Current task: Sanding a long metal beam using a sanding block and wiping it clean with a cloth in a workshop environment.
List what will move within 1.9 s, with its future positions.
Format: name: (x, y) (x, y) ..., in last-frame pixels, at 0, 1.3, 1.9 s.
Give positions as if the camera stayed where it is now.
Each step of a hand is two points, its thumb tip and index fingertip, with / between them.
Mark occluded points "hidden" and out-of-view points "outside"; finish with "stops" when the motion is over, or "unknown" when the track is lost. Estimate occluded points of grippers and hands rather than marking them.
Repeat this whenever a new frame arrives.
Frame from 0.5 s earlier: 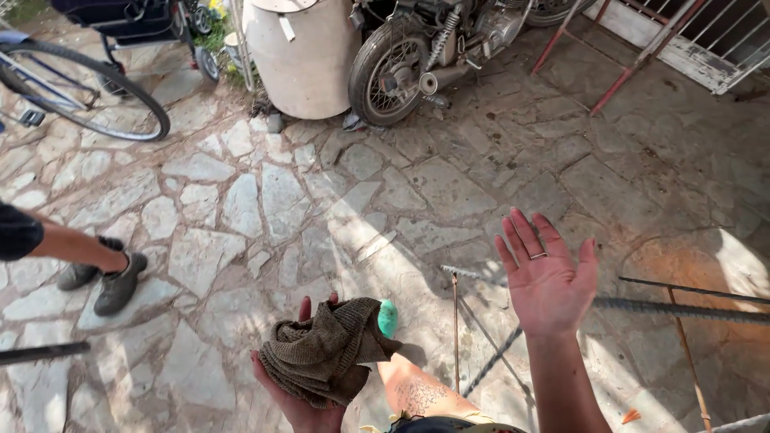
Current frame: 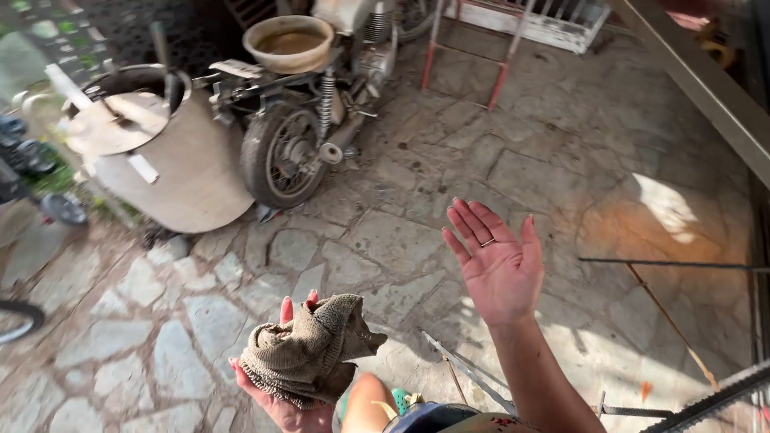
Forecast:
olive-brown knitted cloth: (308, 349) (615, 31) (702, 25)
left hand: (233, 360)/(290, 301) (607, 2)/(621, 24) (694, 54)/(732, 7)
right hand: (532, 219)/(473, 205) outside outside

